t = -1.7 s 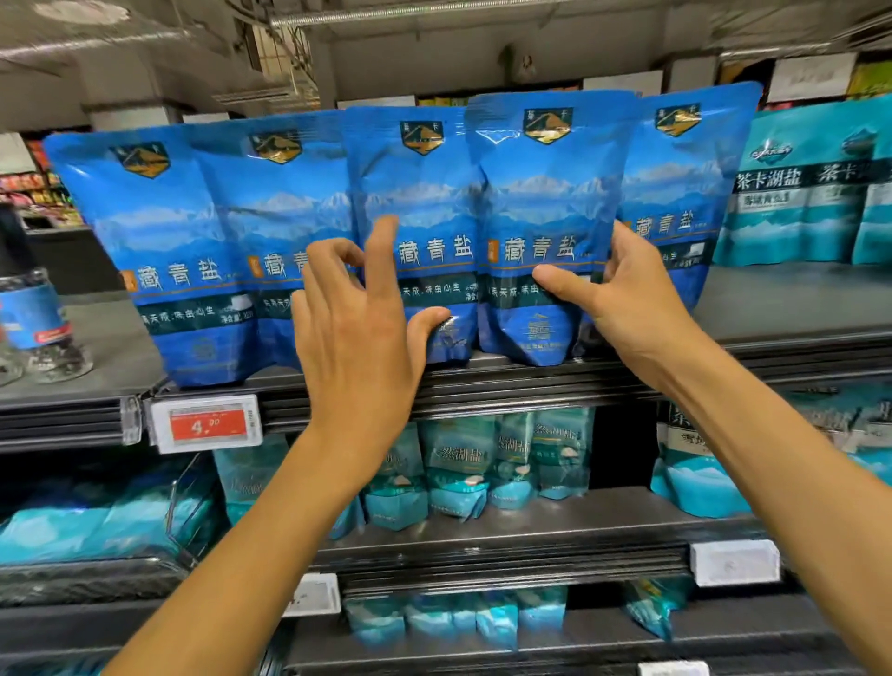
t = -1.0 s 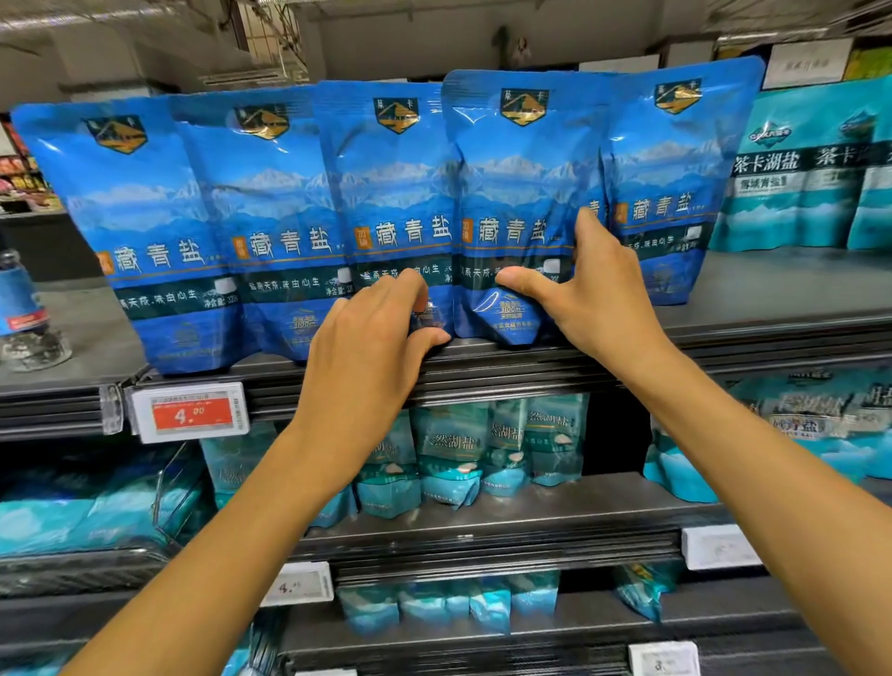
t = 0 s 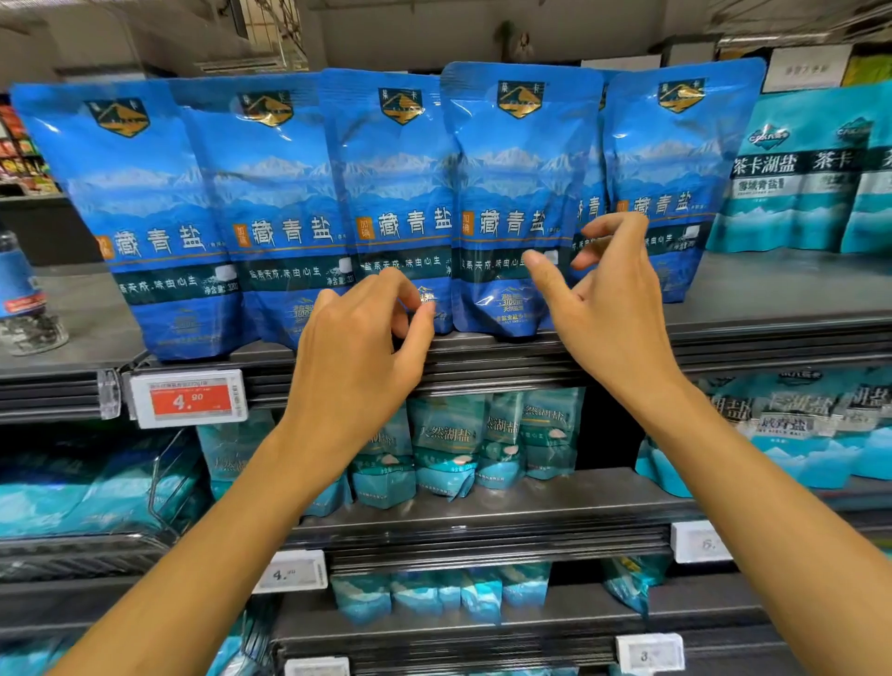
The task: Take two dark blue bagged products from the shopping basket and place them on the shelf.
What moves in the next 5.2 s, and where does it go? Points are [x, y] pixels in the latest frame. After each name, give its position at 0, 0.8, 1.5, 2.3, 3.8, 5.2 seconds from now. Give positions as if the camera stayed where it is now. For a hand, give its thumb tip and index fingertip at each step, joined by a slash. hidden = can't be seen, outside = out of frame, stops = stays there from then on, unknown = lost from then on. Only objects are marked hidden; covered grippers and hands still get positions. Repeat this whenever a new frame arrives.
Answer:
left hand: [427, 304]/[413, 317] outside outside unknown
right hand: [530, 255]/[587, 239] [393, 636]/[397, 651] outside outside outside outside

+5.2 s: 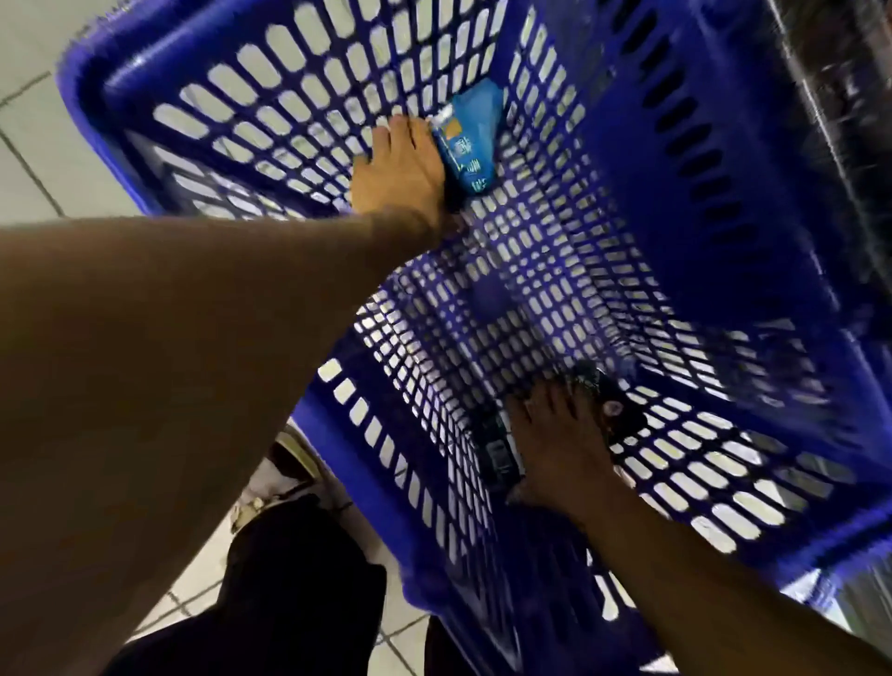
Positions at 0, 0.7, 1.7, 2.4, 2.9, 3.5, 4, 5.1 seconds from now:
dark blue salt bag: [463, 144] [465, 189] [474, 224] [478, 263] [480, 284] hidden hidden hidden
dark blue salt bag: [560, 415] [576, 375] [562, 349] [517, 353] [596, 484] hidden hidden hidden
left hand: [457, 221]/[411, 135] [471, 250]/[452, 234] [486, 278]/[480, 250] [508, 290]/[492, 285] [520, 337]/[543, 302] unknown
right hand: [508, 497]/[513, 389] [543, 411]/[541, 374] [560, 346]/[553, 364] [491, 366]/[519, 370] [576, 484]/[596, 417] unknown

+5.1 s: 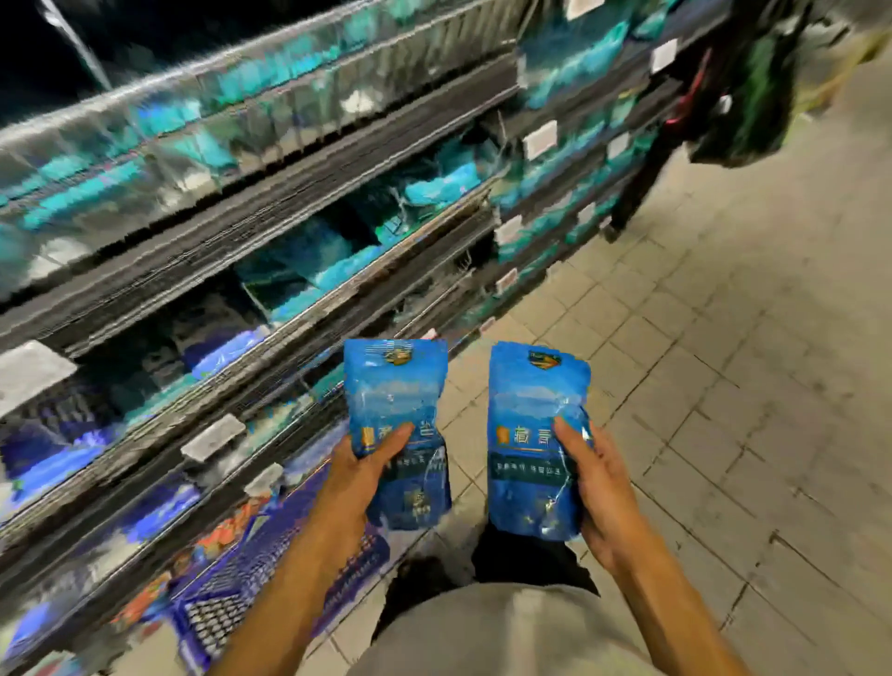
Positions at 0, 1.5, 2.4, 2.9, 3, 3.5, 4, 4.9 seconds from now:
dark blue salt bag: [399, 429] [830, 47] outside outside outside outside outside outside
dark blue salt bag: [537, 439] outside outside outside outside outside outside outside
left hand: [412, 425]/[402, 412] [851, 38]/[826, 49] outside outside outside outside outside outside
right hand: [550, 423]/[540, 412] outside outside outside outside outside outside outside

